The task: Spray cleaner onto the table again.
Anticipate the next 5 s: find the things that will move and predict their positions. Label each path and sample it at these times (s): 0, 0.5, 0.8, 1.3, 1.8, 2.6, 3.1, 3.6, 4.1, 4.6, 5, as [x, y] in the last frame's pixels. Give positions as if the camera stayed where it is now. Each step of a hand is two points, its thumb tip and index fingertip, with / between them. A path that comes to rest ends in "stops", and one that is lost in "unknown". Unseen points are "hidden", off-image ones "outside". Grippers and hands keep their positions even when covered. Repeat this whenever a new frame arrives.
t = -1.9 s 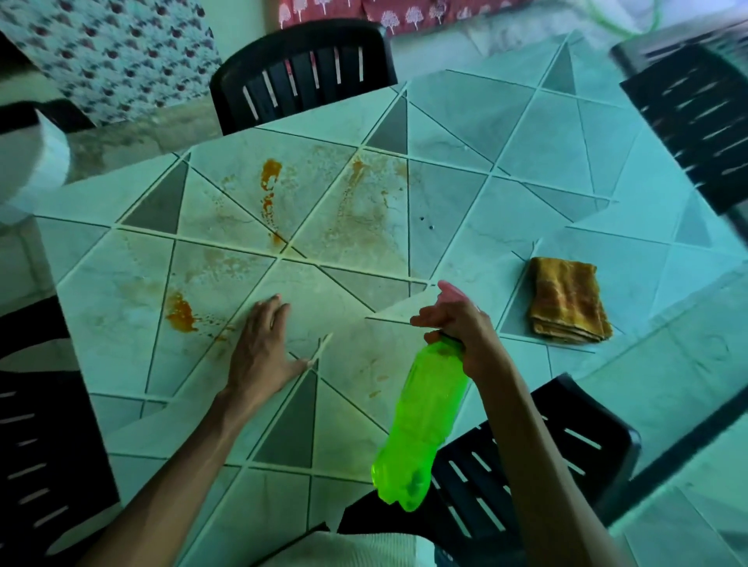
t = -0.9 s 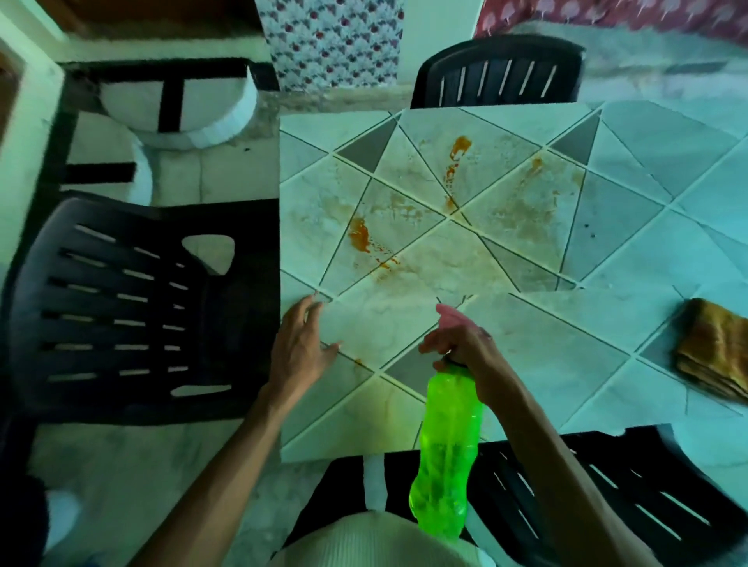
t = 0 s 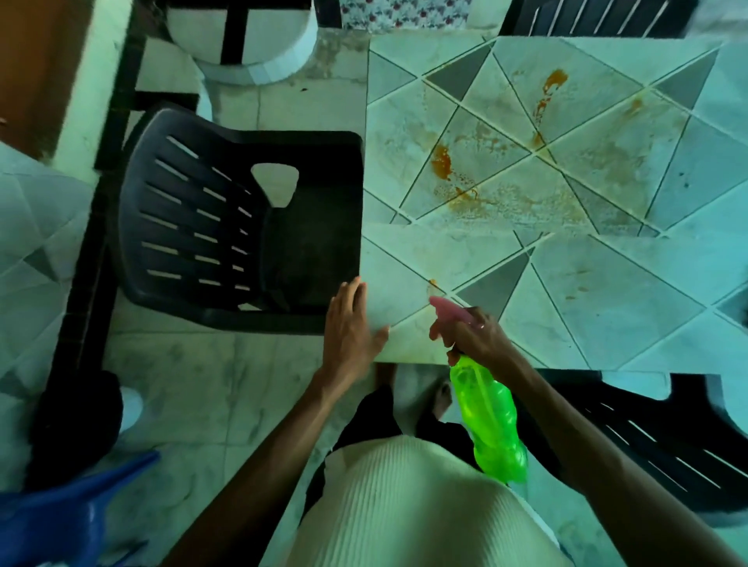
green spray bottle with pink nozzle: [483, 397] [502, 447] [526, 435] [547, 429] [590, 481] [642, 479] [662, 457] [663, 434] [695, 499] [690, 437] [715, 488]
left hand: [392, 327]/[361, 282] [393, 373]/[351, 333] [402, 369]/[359, 323] [410, 362]/[389, 299] [426, 363]/[406, 298] [435, 368]/[406, 295] [484, 361]/[469, 287] [484, 358]/[475, 284] [489, 363]/[488, 288] [518, 368]/[515, 288] [546, 371]/[550, 286]
right hand: [448, 324]/[425, 306] [440, 378]/[416, 380] [486, 356]/[462, 343] [518, 349]/[498, 331] [541, 403]/[514, 394] [570, 410]/[548, 417] [608, 366]/[576, 347] [626, 341]/[591, 316] [639, 402]/[596, 391] [669, 348]/[641, 322] [679, 381]/[646, 369]

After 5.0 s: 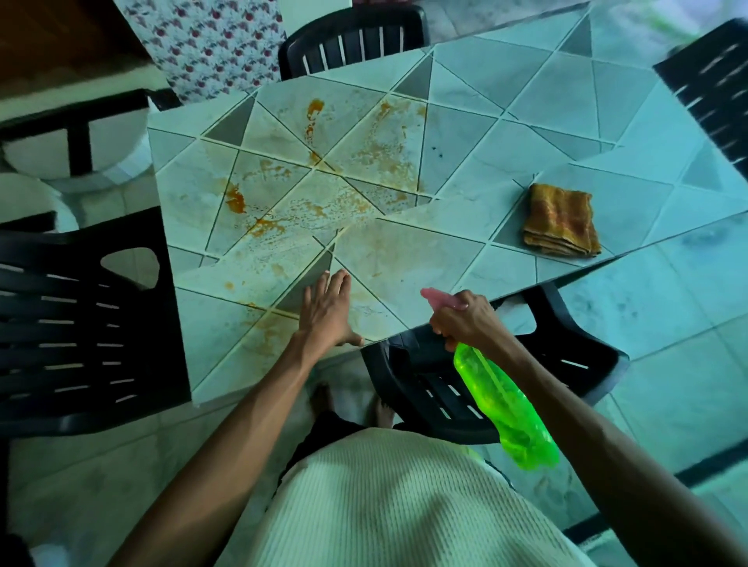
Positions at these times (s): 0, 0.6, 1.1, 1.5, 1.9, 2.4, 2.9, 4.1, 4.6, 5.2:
green spray bottle with pink nozzle: [493, 386] [509, 391] [484, 343] [460, 358] [432, 374] [385, 400] [318, 452] [394, 422] [420, 385] [430, 364]
left hand: [366, 343]/[345, 271] [379, 340]/[365, 269] [380, 335]/[365, 266] [372, 329]/[360, 267] [335, 340]/[310, 280] [275, 374]/[236, 316] [237, 398]/[202, 333] [264, 326]/[246, 287] [301, 297]/[284, 258] [313, 296]/[296, 256]
right hand: [440, 309]/[422, 309] [486, 315]/[475, 313] [464, 274]/[456, 264] [429, 285]/[426, 288] [390, 308]/[384, 315] [324, 349]/[323, 352] [245, 396]/[242, 388] [343, 361]/[342, 370] [364, 340]/[355, 354] [379, 315]/[386, 329]

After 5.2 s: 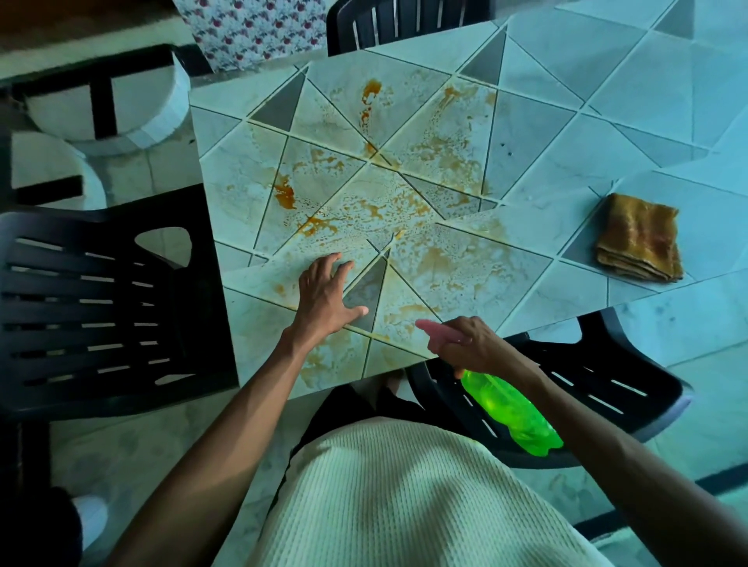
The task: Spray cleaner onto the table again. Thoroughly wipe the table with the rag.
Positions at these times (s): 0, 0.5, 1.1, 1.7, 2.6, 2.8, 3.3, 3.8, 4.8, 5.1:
green spray bottle with pink nozzle: [497, 397] [479, 361] [420, 298] [355, 288] [394, 303] [417, 317] [559, 340] outside outside outside
left hand: [366, 308]/[349, 263] [366, 289]/[351, 245] [329, 261]/[307, 219] [269, 266]/[231, 224] [302, 270]/[271, 225] [334, 275]/[311, 230] [473, 295]/[455, 261] [603, 281]/[587, 232] [596, 279]/[584, 220] [598, 278]/[586, 219]
right hand: [442, 338]/[446, 352] [446, 279]/[444, 285] [385, 213]/[379, 211] [282, 209]/[272, 208] [343, 217]/[338, 211] [374, 229]/[366, 218] [569, 282]/[569, 240] outside outside outside

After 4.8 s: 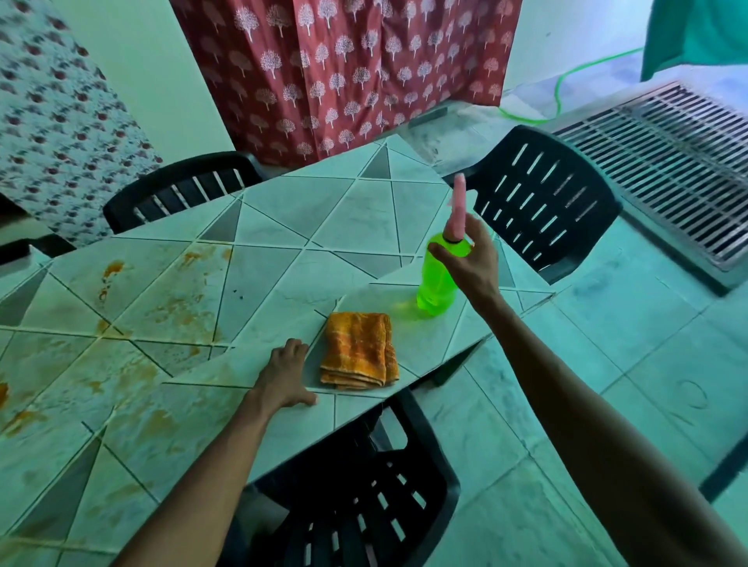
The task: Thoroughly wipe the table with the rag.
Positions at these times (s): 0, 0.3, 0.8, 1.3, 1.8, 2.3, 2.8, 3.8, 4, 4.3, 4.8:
folded orange rag: [359, 348] [359, 348] [351, 345] [175, 379] [58, 400] [44, 389] [161, 295] [208, 218] [205, 244] [233, 224] [234, 264]
left hand: [320, 400]/[305, 343] [321, 398]/[304, 342] [301, 381]/[289, 354] [121, 353]/[141, 359] outside/[25, 373] outside/[20, 361] [132, 291]/[133, 282] [161, 265]/[155, 235] [152, 260]/[153, 234] [162, 265]/[155, 234] [161, 265]/[153, 234]
right hand: [430, 248]/[454, 222] [426, 330]/[431, 322] [357, 337]/[366, 334] [182, 358]/[187, 351] [54, 382]/[67, 372] [20, 386]/[58, 357] [162, 287]/[173, 266] [176, 217]/[193, 199] [179, 253]/[186, 231] [203, 225]/[219, 204] [208, 276]/[216, 250]

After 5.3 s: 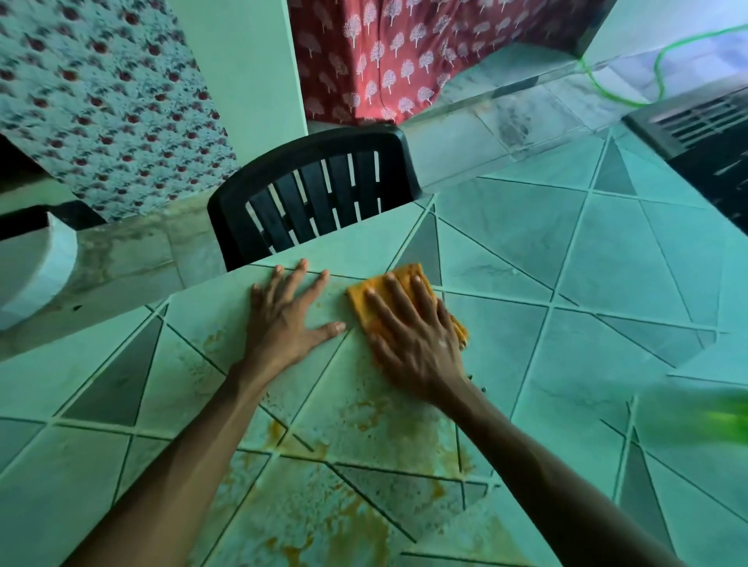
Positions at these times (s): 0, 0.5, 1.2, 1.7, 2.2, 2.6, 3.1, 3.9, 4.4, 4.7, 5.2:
folded orange rag: [404, 311] [368, 243] [366, 282] [364, 397] [286, 280] [343, 395] [285, 343] [340, 409] [294, 314] [377, 392] [379, 514]
left hand: [343, 322]/[323, 268] [343, 319]/[313, 258] [223, 358]/[207, 304] [222, 355]/[208, 304] [223, 357]/[207, 305] [227, 355]/[211, 304] [226, 359]/[210, 304] [228, 358]/[207, 303] [230, 356]/[206, 304] [233, 354]/[216, 307] [289, 482]/[267, 404]
right hand: [375, 334]/[380, 288] [334, 248]/[346, 212] [331, 286]/[345, 246] [334, 430]/[332, 376] [249, 297]/[260, 255] [311, 421]/[311, 369] [252, 369]/[255, 321] [312, 444]/[308, 388] [254, 332]/[267, 285] [349, 414]/[350, 365] [336, 535]/[344, 472]

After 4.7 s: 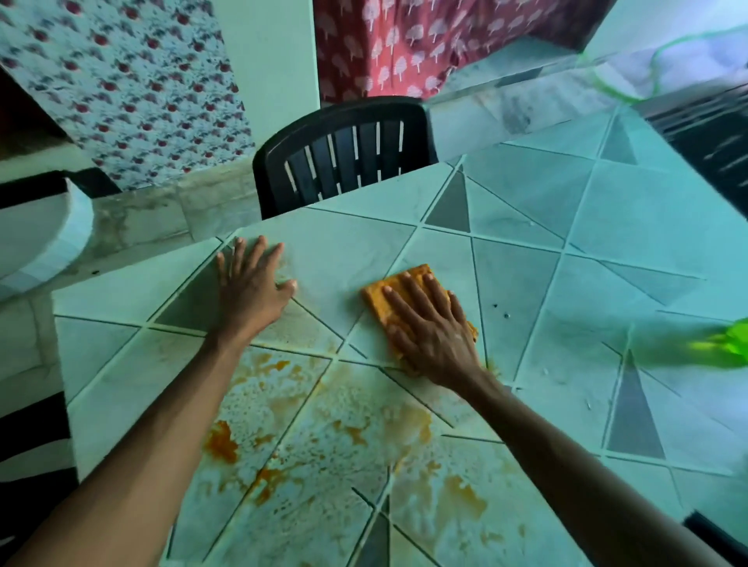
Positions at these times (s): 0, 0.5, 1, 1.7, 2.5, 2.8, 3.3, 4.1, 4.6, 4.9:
folded orange rag: [418, 311] [424, 401] [491, 435] [485, 476] [480, 500] [416, 361] [521, 431] [583, 420] [519, 411] [614, 453]
left hand: [292, 281]/[277, 240] [345, 382]/[325, 319] [340, 387]/[328, 319] [339, 386]/[327, 317] [345, 388]/[328, 333] [356, 450]/[326, 404] [356, 456]/[326, 406] [359, 474]/[353, 427] [407, 475]/[395, 428] [407, 475]/[395, 428]
right hand: [396, 328]/[394, 290] [389, 417]/[394, 371] [458, 450]/[465, 401] [454, 505]/[453, 450] [447, 534]/[443, 476] [382, 369]/[391, 326] [489, 434]/[492, 388] [556, 422]/[563, 380] [495, 428]/[493, 382] [582, 459]/[590, 414]

